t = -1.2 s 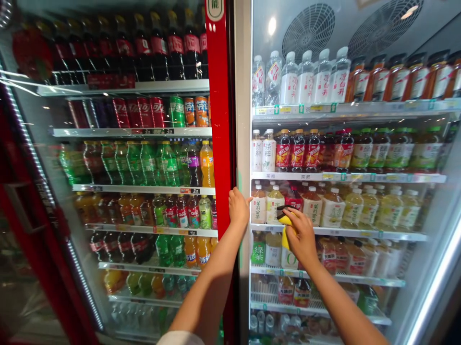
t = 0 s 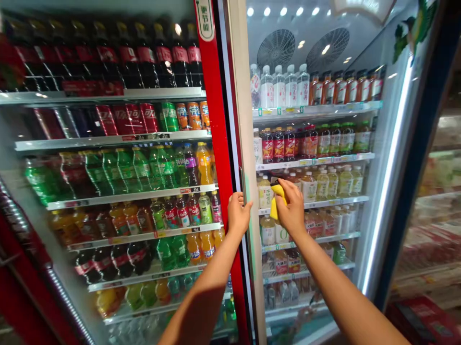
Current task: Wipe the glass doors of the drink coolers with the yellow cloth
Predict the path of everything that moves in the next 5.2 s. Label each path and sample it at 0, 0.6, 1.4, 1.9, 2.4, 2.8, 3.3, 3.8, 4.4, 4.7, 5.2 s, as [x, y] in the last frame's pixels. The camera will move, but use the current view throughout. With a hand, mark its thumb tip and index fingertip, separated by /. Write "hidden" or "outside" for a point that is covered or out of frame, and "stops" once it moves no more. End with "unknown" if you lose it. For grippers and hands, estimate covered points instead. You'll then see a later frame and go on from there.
yellow cloth with black trim: [277, 199] [289, 192] hidden hidden hidden hidden hidden hidden hidden hidden hidden
glass door of the white drink cooler: [317, 182] [333, 206] outside hidden outside outside outside outside outside outside outside
left hand: [250, 202]/[245, 196] [271, 227]/[271, 216] outside/[384, 311] unknown
right hand: [279, 195]/[277, 179] [269, 197]/[290, 172] outside unknown

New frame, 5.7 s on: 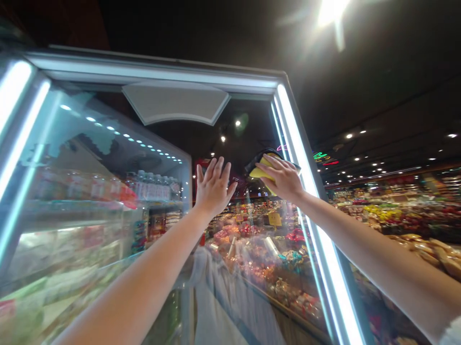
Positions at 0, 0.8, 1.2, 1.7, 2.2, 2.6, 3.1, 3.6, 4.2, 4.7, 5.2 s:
yellow cloth with black trim: [272, 172] [237, 153] [241, 153] [234, 157] [219, 167] [202, 182] [173, 182] [144, 189] [139, 188] [108, 189] [85, 192]
glass door of the white drink cooler: [184, 302] [167, 312] [161, 320] [155, 335] outside outside outside outside outside outside outside
left hand: [236, 181]/[230, 164] [210, 189]/[204, 170] [197, 189]/[192, 171] [173, 200]/[170, 180] [155, 214]/[152, 190] [141, 224]/[138, 199] [113, 229]/[106, 205] [88, 228]/[86, 205] [74, 236]/[71, 213] [69, 242]/[65, 217] [41, 244]/[35, 220]
right hand: [261, 172]/[255, 162] [223, 150]/[224, 139] [230, 150]/[229, 142] [218, 153]/[218, 144] [202, 162]/[203, 154] [183, 189]/[180, 178] [151, 188]/[147, 183] [118, 197]/[114, 190] [113, 195]/[113, 186] [78, 197]/[77, 187] [50, 202]/[51, 193]

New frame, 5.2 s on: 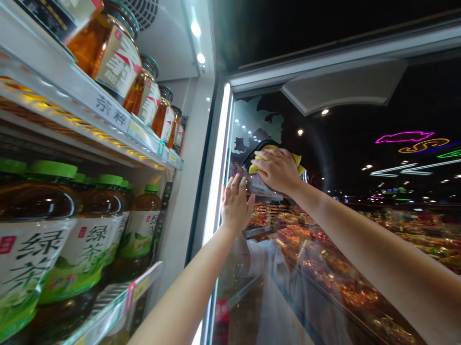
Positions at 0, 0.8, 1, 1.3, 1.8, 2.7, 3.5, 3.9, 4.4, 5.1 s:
yellow cloth with black trim: [273, 162] [248, 147] [251, 162] [246, 156] [250, 153] [293, 173] [323, 172] [367, 160] [404, 160] [423, 167]
glass door of the white drink cooler: [310, 302] [299, 292] [303, 298] [307, 302] [314, 311] [323, 322] [361, 336] [371, 318] [365, 306] [372, 302]
left hand: [252, 195]/[245, 178] [250, 200]/[245, 182] [248, 204]/[240, 186] [246, 208]/[241, 190] [245, 214]/[241, 196] [247, 206]/[244, 187] [283, 194]/[281, 174] [304, 190]/[303, 169] [324, 189]/[323, 168] [358, 193]/[357, 170]
right hand: [257, 167]/[251, 161] [232, 150]/[226, 148] [236, 169]/[230, 168] [231, 160]/[225, 157] [232, 157]/[228, 152] [274, 179]/[265, 170] [301, 178]/[292, 166] [343, 156]/[337, 143] [376, 157]/[368, 143] [390, 174]/[373, 161]

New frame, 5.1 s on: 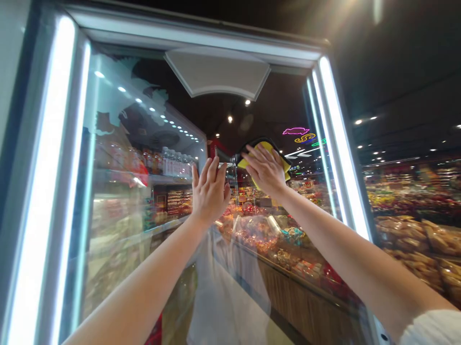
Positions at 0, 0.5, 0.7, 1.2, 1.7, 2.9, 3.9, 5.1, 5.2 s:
yellow cloth with black trim: [264, 161] [272, 159] [302, 167] [319, 168] [325, 158] [332, 187] [320, 200] [299, 210] [308, 195]
glass door of the white drink cooler: [220, 273] [223, 263] [223, 260] [236, 246] [244, 234] [253, 245] [252, 254] [245, 281] [245, 281]
left hand: [227, 185]/[227, 164] [238, 188]/[241, 167] [242, 191]/[246, 170] [261, 189]/[265, 168] [268, 188]/[273, 168] [285, 205]/[288, 185] [284, 212]/[285, 192] [254, 217]/[251, 196] [249, 217]/[247, 195]
right hand: [248, 167]/[241, 157] [258, 164]/[252, 153] [286, 169]/[281, 158] [305, 171]/[299, 162] [317, 160]/[312, 150] [321, 190]/[317, 175] [309, 208]/[301, 196] [289, 223]/[277, 215] [293, 203]/[284, 193]

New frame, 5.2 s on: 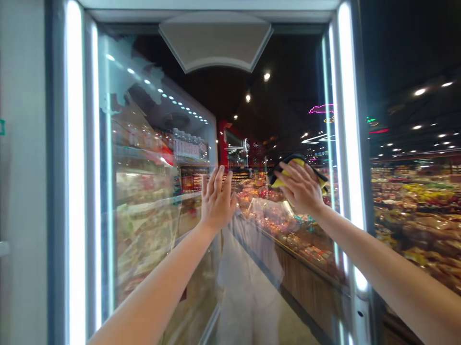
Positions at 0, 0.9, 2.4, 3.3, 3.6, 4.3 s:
yellow cloth with black trim: [297, 176] [250, 181] [201, 159] [189, 158] [168, 181] [148, 174]
glass door of the white drink cooler: [220, 244] [215, 222] [203, 247] [189, 247] [192, 242] [185, 246]
left hand: [233, 192]/[232, 173] [214, 188]/[211, 170] [165, 194]/[160, 177] [142, 208]/[139, 189] [140, 200]/[132, 183] [138, 206]/[133, 187]
right hand: [281, 184]/[273, 173] [238, 194]/[228, 184] [182, 166]/[181, 153] [174, 162]/[168, 151] [152, 190]/[144, 182] [130, 186]/[123, 175]

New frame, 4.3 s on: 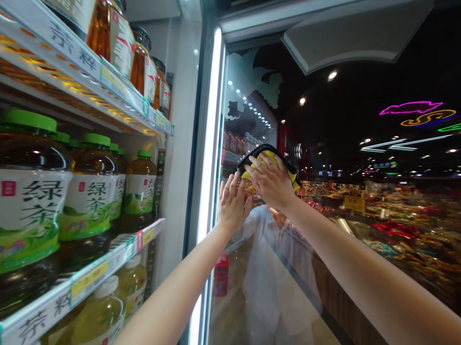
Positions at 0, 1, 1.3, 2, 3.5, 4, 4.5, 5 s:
yellow cloth with black trim: [268, 168] [259, 157] [249, 198] [238, 203] [260, 222] [287, 246] [312, 234] [332, 229]
glass door of the white drink cooler: [310, 249] [302, 247] [305, 246] [312, 248] [320, 248] [325, 248] [341, 246] [354, 234]
left hand: [250, 197]/[247, 179] [233, 226]/[234, 207] [232, 234]/[228, 215] [229, 253]/[227, 234] [228, 258]/[228, 238] [246, 258]/[246, 236] [285, 250]/[283, 226] [359, 258]/[349, 222]
right hand: [253, 177]/[245, 167] [244, 159]/[238, 149] [236, 206]/[225, 199] [224, 218]/[214, 211] [248, 239]/[236, 229] [276, 264]/[260, 253] [296, 246]/[289, 220] [408, 242]/[371, 206]

